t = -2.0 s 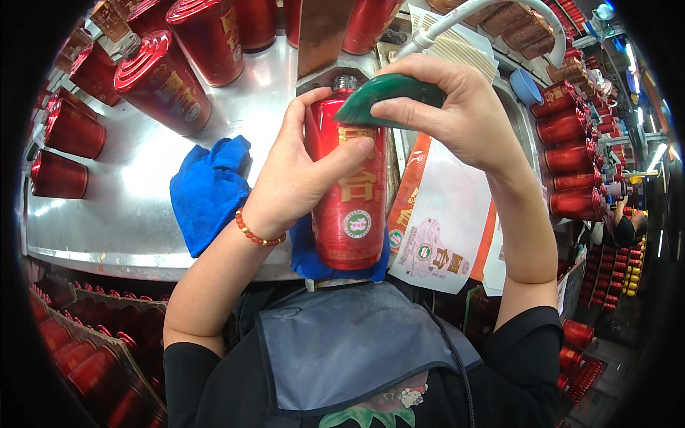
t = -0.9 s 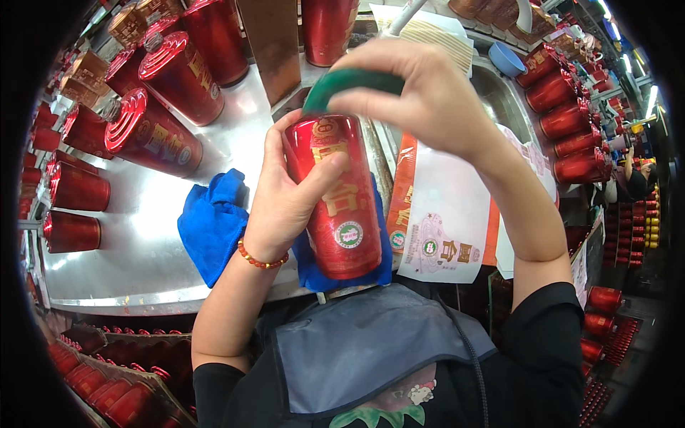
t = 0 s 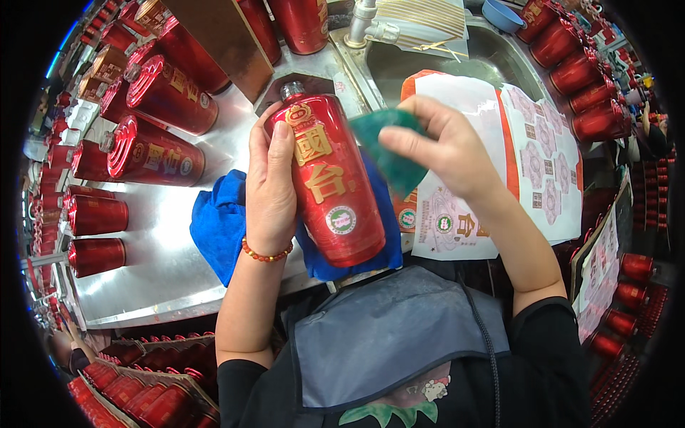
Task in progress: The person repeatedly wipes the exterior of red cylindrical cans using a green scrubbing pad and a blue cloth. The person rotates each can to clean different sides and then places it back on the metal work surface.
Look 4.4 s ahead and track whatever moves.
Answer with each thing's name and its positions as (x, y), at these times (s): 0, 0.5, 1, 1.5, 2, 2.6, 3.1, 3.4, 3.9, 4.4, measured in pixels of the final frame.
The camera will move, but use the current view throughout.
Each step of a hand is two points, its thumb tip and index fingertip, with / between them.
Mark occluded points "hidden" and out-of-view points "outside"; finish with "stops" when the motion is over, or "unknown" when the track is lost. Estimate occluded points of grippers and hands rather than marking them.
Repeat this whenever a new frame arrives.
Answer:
green scraper pad: (391, 148) (402, 150) (416, 159) (400, 265) (377, 283) (385, 215) (380, 241) (359, 275) (347, 209) (352, 98)
left hand: (279, 124)/(288, 106) (260, 149)/(273, 122) (361, 243)/(277, 165) (377, 236)/(280, 160) (365, 228)/(291, 166) (372, 238)/(290, 170) (363, 242)/(286, 170) (367, 238)/(291, 169) (370, 239)/(288, 169) (370, 245)/(292, 170)
right hand: (379, 140)/(380, 136) (393, 168)/(389, 144) (413, 157)/(407, 148) (410, 267)/(384, 252) (403, 278)/(367, 270) (403, 220)/(377, 194) (387, 243)/(362, 241) (389, 274)/(353, 273) (346, 218)/(332, 199) (347, 127)/(344, 105)

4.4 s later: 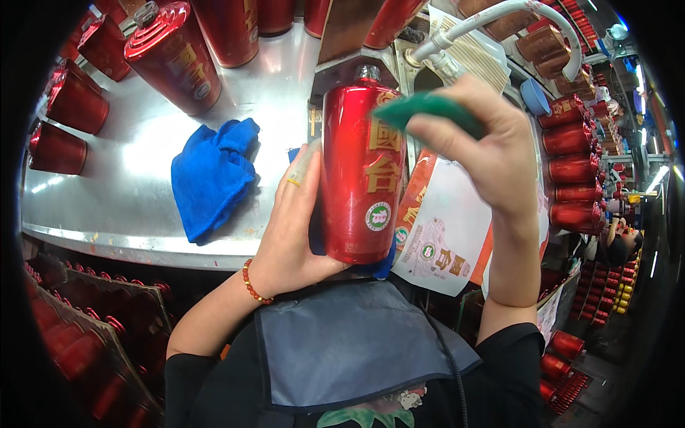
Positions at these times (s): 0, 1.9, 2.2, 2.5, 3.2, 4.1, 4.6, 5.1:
red bottle with gold lettering: (363, 171) (362, 253) (362, 253) (359, 168) (360, 169) (371, 154) (366, 147) (367, 147)
green scraper pad: (426, 111) (509, 206) (440, 104) (409, 96) (426, 154) (464, 176) (465, 178) (448, 178)
crumpled blue cloth: hidden (376, 114) (211, 155) (201, 169) stops
left hand: (358, 248)/(322, 147) (411, 200)/(419, 181) (234, 180)/(219, 136) (373, 277)/(318, 143) (371, 263)/(314, 137) (384, 259)/(389, 179) (386, 241)/(386, 192) (388, 231)/(404, 177)
right hand: (410, 133)/(413, 113) (498, 212)/(508, 191) (437, 118)/(435, 96) (403, 112)/(398, 88) (424, 154)/(425, 143) (463, 169)/(463, 160) (462, 170)/(463, 160) (436, 163)/(436, 151)

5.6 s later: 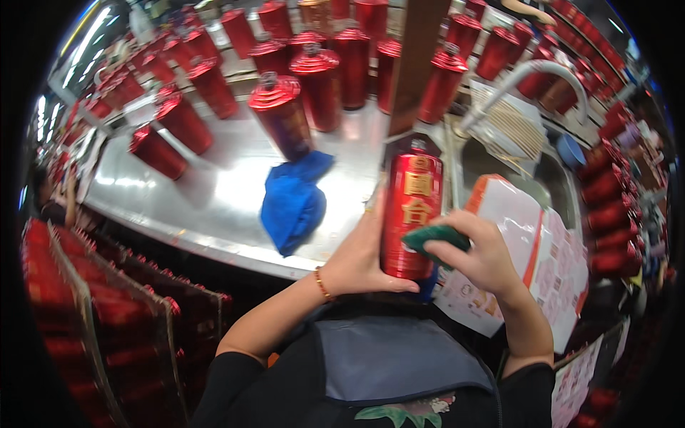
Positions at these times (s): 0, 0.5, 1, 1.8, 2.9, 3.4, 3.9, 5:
red bottle with gold lettering: (412, 209) (416, 214) (416, 217) (418, 221) (413, 207) (413, 207) (413, 207) (414, 213)
green scraper pad: (436, 239) (427, 233) (426, 240) (431, 209) (462, 269) (512, 265) (431, 233) (452, 209)
crumpled blue cloth: (293, 201) (293, 201) (293, 201) (293, 201) (435, 181) (404, 270) (307, 223) (307, 223)
left hand: (413, 290)/(383, 180) (418, 278)/(389, 187) (419, 278)/(389, 185) (418, 277)/(386, 186) (445, 215)/(455, 191) (393, 295)/(400, 294) (399, 292)/(375, 187) (420, 272)/(387, 184)
right hand: (438, 242)/(440, 225) (451, 234)/(437, 211) (453, 248)/(433, 220) (444, 210)/(436, 191) (456, 274)/(462, 252) (496, 270)/(508, 256) (448, 246)/(439, 221) (458, 226)/(449, 204)

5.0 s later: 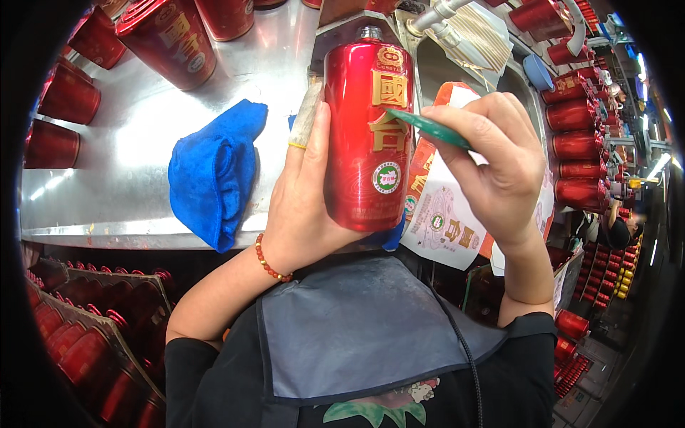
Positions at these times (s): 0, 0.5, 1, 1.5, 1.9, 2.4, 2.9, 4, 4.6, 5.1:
red bottle with gold lettering: (369, 134) (374, 130) (365, 134) (364, 133) (363, 132) (362, 132) (367, 131) (353, 131) (364, 131) (368, 130)
green scraper pad: (428, 127) (371, 247) (412, 207) (395, 238) (447, 146) (452, 107) (554, 183) (540, 260) (545, 229) (499, 205)
decal with gold square seal: hidden hidden hidden hidden hidden hidden (535, 219) (526, 226) (529, 194) (388, 182)
left hand: (380, 208)/(322, 94) (377, 201)/(343, 101) (362, 217)/(318, 103) (357, 218)/(314, 101) (361, 222)/(315, 107) (352, 215)/(315, 106) (350, 209)/(353, 129) (335, 212)/(312, 121) (355, 222)/(319, 119) (365, 219)/(326, 100)
right hand: (435, 150)/(427, 120) (406, 245)/(388, 220) (413, 228)/(408, 211) (402, 225)/(401, 209) (430, 150)/(431, 139) (438, 114)/(440, 102) (566, 166)/(553, 163) (534, 237)/(534, 243) (539, 187)/(540, 178) (435, 171)/(426, 159)

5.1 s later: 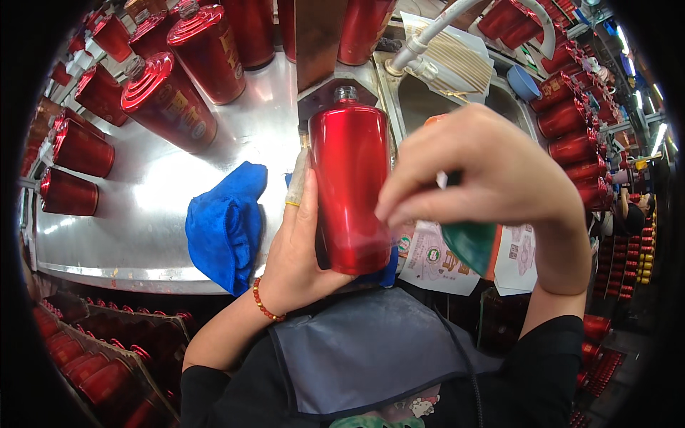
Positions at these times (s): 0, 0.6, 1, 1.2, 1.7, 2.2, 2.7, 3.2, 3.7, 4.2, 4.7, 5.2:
green scraper pad: (469, 241) (427, 193) (429, 236) (416, 262) (414, 248) (414, 253) (418, 252) (417, 253) (415, 257) stops
decal with gold square seal: (377, 227) (363, 174) (354, 176) (347, 179) (347, 184) (352, 187) (349, 182) (346, 177) (343, 177) (341, 176) (343, 177) (342, 186)
left hand: (363, 261)/(312, 162) (372, 215)/(309, 139) (362, 204)/(323, 134) (363, 217)/(323, 138) (352, 156)/(344, 141) (354, 157)/(344, 142) (334, 186)/(322, 141) (333, 194)/(322, 147) (336, 200)/(324, 149) unknown
right hand: (405, 219)/(397, 209) (372, 159)/(374, 140) (387, 184)/(382, 141) (377, 231)/(372, 162) (381, 196)/(366, 168) (382, 207)/(367, 167) (386, 207)/(370, 173) (383, 212)/(369, 172) (380, 214)/(367, 170) (378, 217)/(367, 171) stops

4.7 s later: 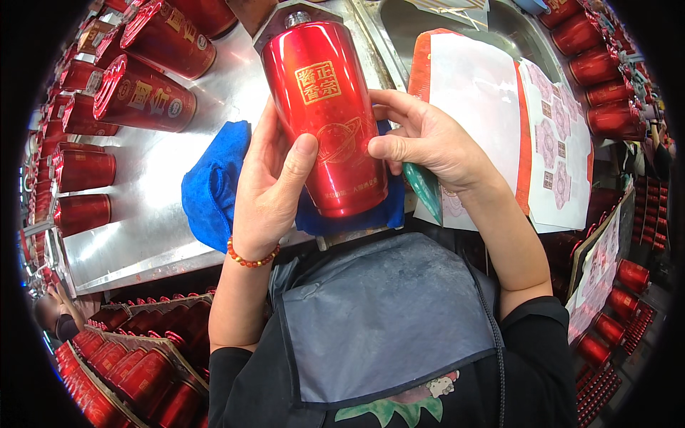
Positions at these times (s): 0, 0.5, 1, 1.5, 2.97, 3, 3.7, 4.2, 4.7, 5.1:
green scraper pad: (423, 190) (423, 190) (423, 193) (428, 141) (371, 231) (375, 251) (357, 165) (405, 117) (424, 98) (338, 159)
decal with gold square seal: (329, 113) (329, 121) (339, 126) (340, 123) (339, 112) (342, 112) (359, 100) (349, 106) (330, 116) (341, 103)
left hand: (315, 136)/(298, 86) (317, 144)/(294, 88) (327, 149)/(289, 92) (327, 147)/(292, 92) (362, 199)/(273, 101) (362, 196)/(273, 100) (360, 190)/(283, 108) (357, 194)/(275, 111) (348, 199)/(282, 120) (353, 198)/(286, 119)
right hand: (364, 146)/(353, 99) (369, 150)/(356, 102) (370, 154)/(358, 104) (401, 85)/(380, 74) (400, 209)/(371, 197) (402, 233)/(372, 223) (392, 212)/(333, 185) (408, 126)/(401, 101) (416, 124)/(408, 101) (369, 88)/(336, 69)

